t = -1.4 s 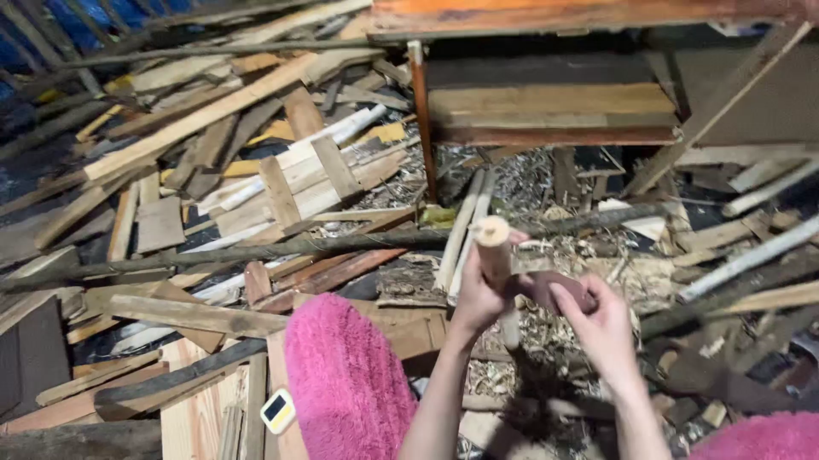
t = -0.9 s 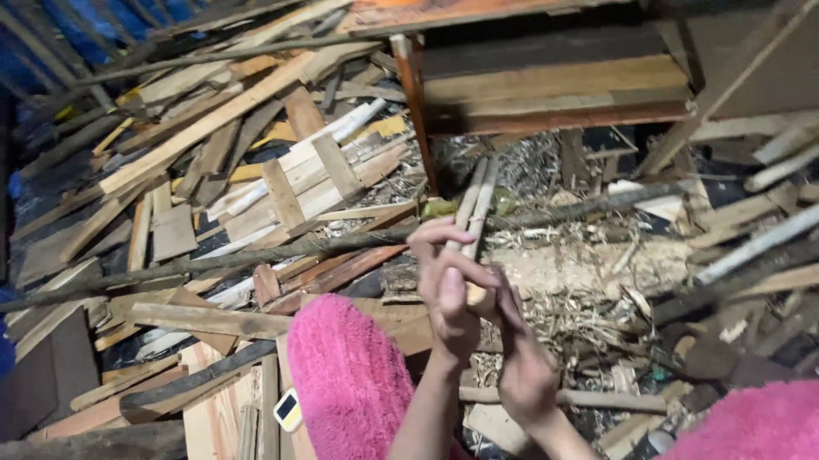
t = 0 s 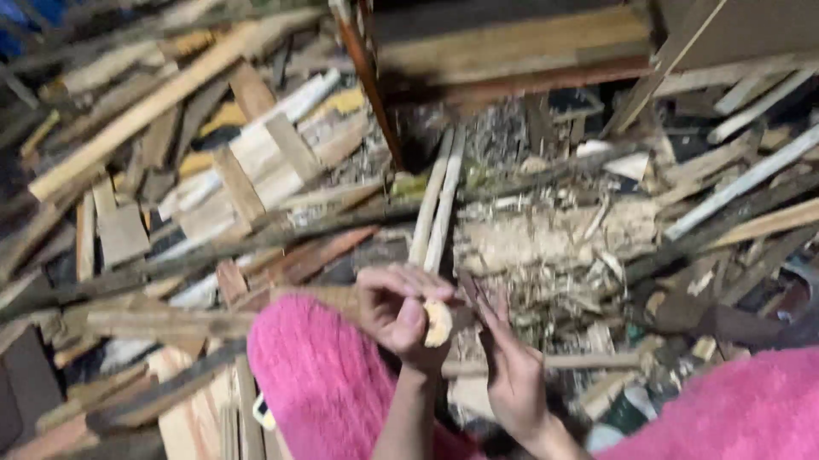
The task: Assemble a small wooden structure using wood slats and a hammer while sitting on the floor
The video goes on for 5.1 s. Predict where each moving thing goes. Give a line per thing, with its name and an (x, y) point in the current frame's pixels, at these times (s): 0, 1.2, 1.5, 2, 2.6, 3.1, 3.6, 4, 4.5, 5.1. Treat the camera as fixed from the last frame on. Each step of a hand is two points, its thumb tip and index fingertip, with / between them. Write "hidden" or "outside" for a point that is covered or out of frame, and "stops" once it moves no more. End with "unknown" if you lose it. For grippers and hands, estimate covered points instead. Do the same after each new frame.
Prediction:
peeled wooden stick: (439, 322) (428, 290) (435, 303) (442, 298) (443, 307) (433, 311) (433, 296) (424, 289) (421, 284) (427, 296)
brown sandpaper piece: (471, 294) (464, 294) (492, 307) (452, 299) (488, 287) (486, 298) (455, 284) (440, 281) (442, 284) (484, 279)
left hand: (418, 297)/(405, 290) (356, 266)/(405, 265) (379, 278)/(385, 294) (414, 306)/(422, 314) (356, 314)/(366, 305) (339, 315)/(356, 315) (333, 291)/(340, 269) (309, 288)/(313, 245) (312, 286)/(317, 256) (351, 280)/(359, 275)
right hand: (489, 349)/(480, 301) (476, 349)/(468, 299) (491, 337)/(480, 307) (434, 365)/(452, 326) (487, 303)/(486, 275) (489, 335)/(485, 290) (461, 332)/(446, 286) (455, 326)/(444, 282) (455, 317)/(435, 286) (485, 323)/(479, 279)

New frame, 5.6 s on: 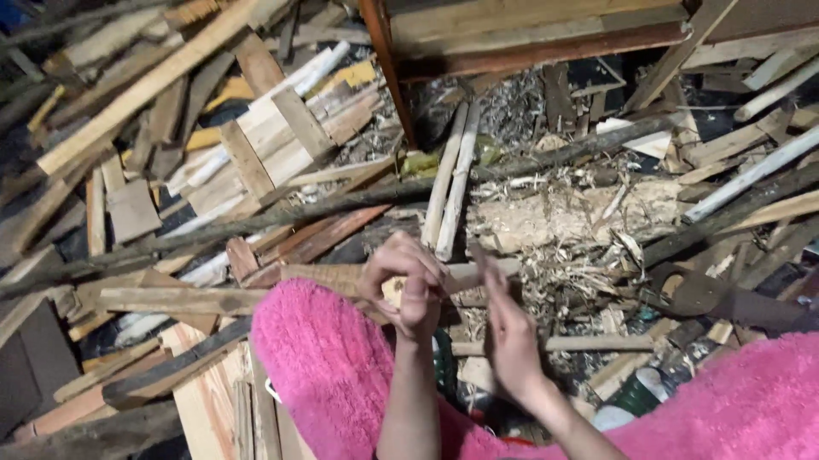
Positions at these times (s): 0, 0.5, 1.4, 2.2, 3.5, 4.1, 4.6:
peeled wooden stick: (457, 277) (455, 280) (463, 282) (453, 261) (379, 258) (447, 318) (532, 279)
brown sandpaper piece: (481, 262) (480, 264) (485, 266) (460, 241) (576, 236) (539, 362) (545, 359)
left hand: (420, 275)/(420, 279) (449, 278)/(459, 275) (422, 278)/(438, 265) (360, 256)/(405, 242) (323, 241)/(332, 258) (400, 210)/(415, 219) (437, 228)/(421, 221)
right hand: (484, 299)/(479, 258) (478, 311)/(481, 270) (491, 303)/(476, 262) (471, 296)/(461, 244) (588, 279)/(584, 211) (506, 288)/(469, 304) (503, 293)/(508, 303)

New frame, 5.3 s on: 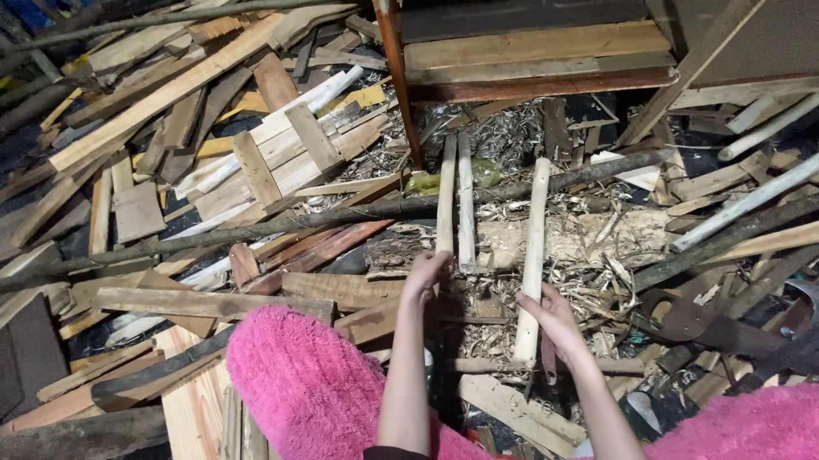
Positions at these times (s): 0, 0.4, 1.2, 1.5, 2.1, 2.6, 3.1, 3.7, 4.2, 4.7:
peeled wooden stick: (534, 262) (541, 243) (737, 191) stops
peeled wooden stick: (445, 198) (444, 201) (476, 216) (523, 235) (537, 237) (541, 226) (531, 215) stops
peeled whitish wooden stick: (466, 202) (466, 202) (504, 204) (543, 226) (554, 238) (552, 232) (565, 229) stops
brown sandpaper piece: (548, 355) (560, 328) (572, 322) (565, 338) (590, 327) (593, 327) (589, 326) (687, 358) (726, 392) (636, 327)
short flat pale wood slat: (520, 414) (520, 414) (520, 414) (520, 414) (520, 414) (520, 414) (520, 414) (546, 416) (640, 322) (718, 222)
left hand: (447, 258)/(447, 262) (454, 251)/(446, 258) (532, 290)/(503, 283) (561, 333)/(533, 314) (533, 320)/(518, 318) (461, 279)/(454, 288) (480, 276)/(491, 287) (563, 419)/(568, 414) (625, 301)/(622, 289) (519, 256)/(502, 266)
right hand: (520, 296)/(530, 284) (531, 272)/(542, 262) (554, 270)/(558, 260) (529, 297)/(536, 291) (552, 283)/(560, 283) (569, 255)/(561, 261) (561, 257)/(562, 256) (703, 287)/(694, 274) (694, 308)/(661, 308) (676, 277)/(683, 268)

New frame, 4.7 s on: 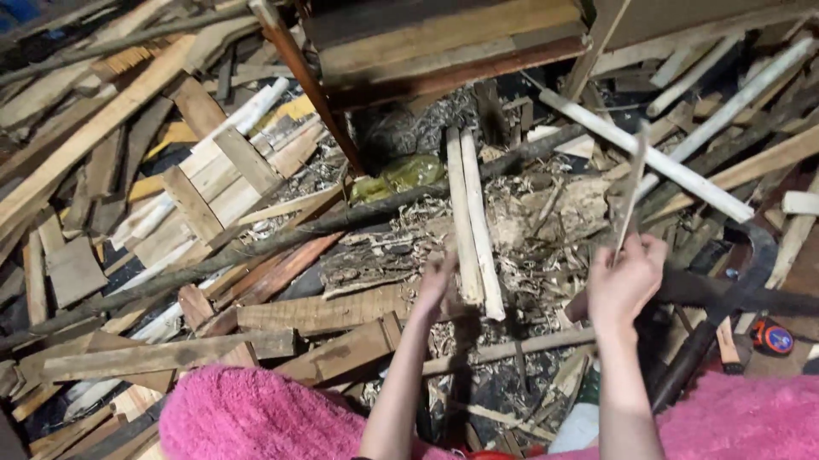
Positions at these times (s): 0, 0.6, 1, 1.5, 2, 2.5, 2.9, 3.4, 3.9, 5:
peeled wooden stick: (463, 217) (473, 238) (479, 244) (438, 244) (441, 242) (437, 240) (443, 243) (441, 244) (436, 241) (425, 236)
peeled whitish wooden stick: (480, 224) (480, 224) (480, 224) (480, 224) (480, 224) (480, 224) (480, 224) (501, 230) (518, 225) (537, 217)
brown sandpaper piece: (578, 307) (556, 337) (556, 330) (555, 322) (554, 315) (536, 313) (500, 331) (520, 344) (562, 335) (589, 328)
short flat pale wood slat: (631, 198) (535, 240) (509, 265) (516, 270) (518, 261) (516, 243) (512, 243) (509, 243) (506, 241) (490, 232)
left hand: (460, 252)/(449, 263) (487, 308)/(491, 299) (454, 264)/(481, 274) (444, 259)/(459, 279) (438, 260)/(458, 281) (433, 260)/(457, 277) (438, 262)/(464, 279) (432, 257)/(459, 278) (430, 255)/(454, 275) (422, 244)/(444, 265)
right hand: (609, 252)/(614, 243) (539, 285)/(535, 252) (524, 272)/(491, 252) (536, 284)/(505, 253) (556, 279)/(625, 243) (518, 282)/(521, 282) (501, 277)/(504, 285) (491, 273)/(490, 280) (529, 282)/(531, 277) (568, 253)/(563, 275)

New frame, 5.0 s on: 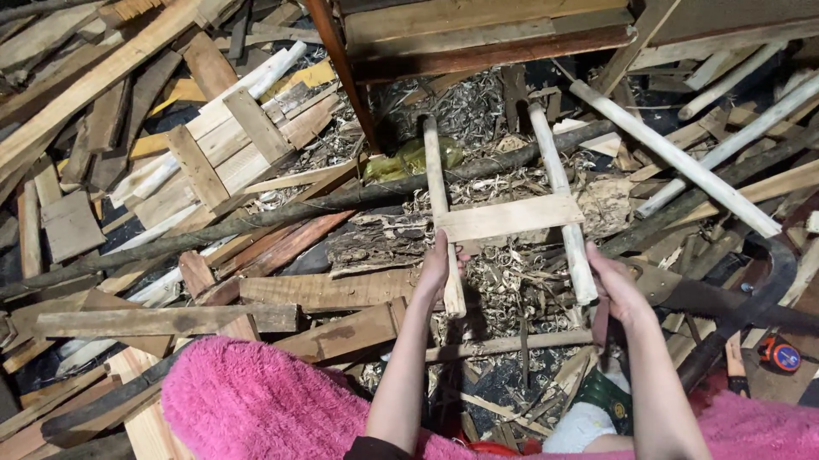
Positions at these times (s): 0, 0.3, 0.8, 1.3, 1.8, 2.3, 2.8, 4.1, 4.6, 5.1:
peeled wooden stick: (440, 217) (441, 213) (441, 216) (442, 220) (451, 206) (453, 206) (436, 215) (459, 226) (483, 218) (483, 218)
brown sandpaper piece: (600, 319) (622, 323) hidden hidden hidden hidden hidden hidden hidden hidden
short flat pale wood slat: (508, 217) (507, 213) (508, 216) (504, 211) (512, 196) (517, 195) (488, 196) (511, 216) (532, 208) (532, 208)
left hand: (437, 226)/(457, 248) (436, 225)/(457, 248) (436, 228)/(458, 254) (430, 233)/(453, 256) (427, 238)/(449, 263) (431, 236)/(449, 261) (425, 240)/(443, 265) (434, 227)/(466, 251) (475, 272)/(465, 255) (501, 275)/(475, 246)
right hand: (584, 243)/(577, 265) (616, 243)/(601, 268) (568, 205)/(604, 186) (581, 172)/(592, 181) (567, 181)/(572, 179) (581, 204)/(587, 196) (586, 197)/(590, 191) (624, 285)/(632, 286) (598, 271)/(604, 257) (591, 267)/(599, 263)

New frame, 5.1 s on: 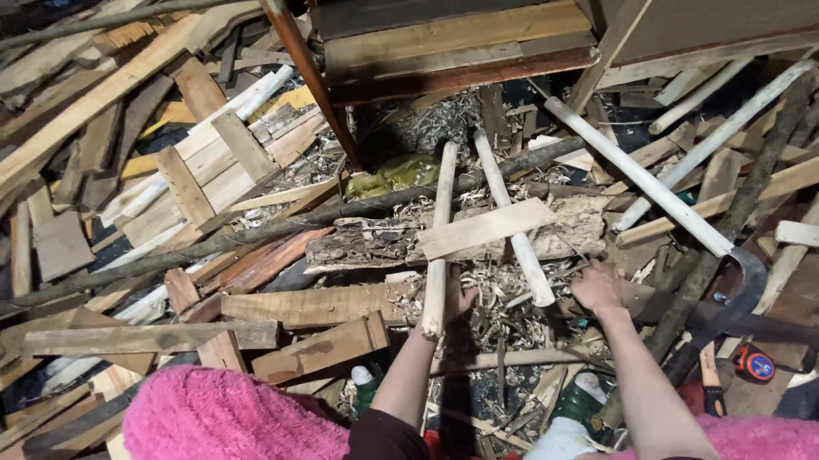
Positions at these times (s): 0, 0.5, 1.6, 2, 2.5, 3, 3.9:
left hand: (484, 288)/(459, 259) (485, 319)/(466, 267) (468, 301)/(460, 273) (466, 302)/(459, 283) (456, 293)/(452, 286) (459, 301)/(457, 288) (429, 228)/(426, 232)
right hand: (573, 278)/(582, 275) (585, 273)/(591, 275) (600, 278)/(604, 277) (614, 245)/(618, 249) (580, 224)/(597, 234) (585, 242)/(596, 248) (577, 264)/(596, 258)

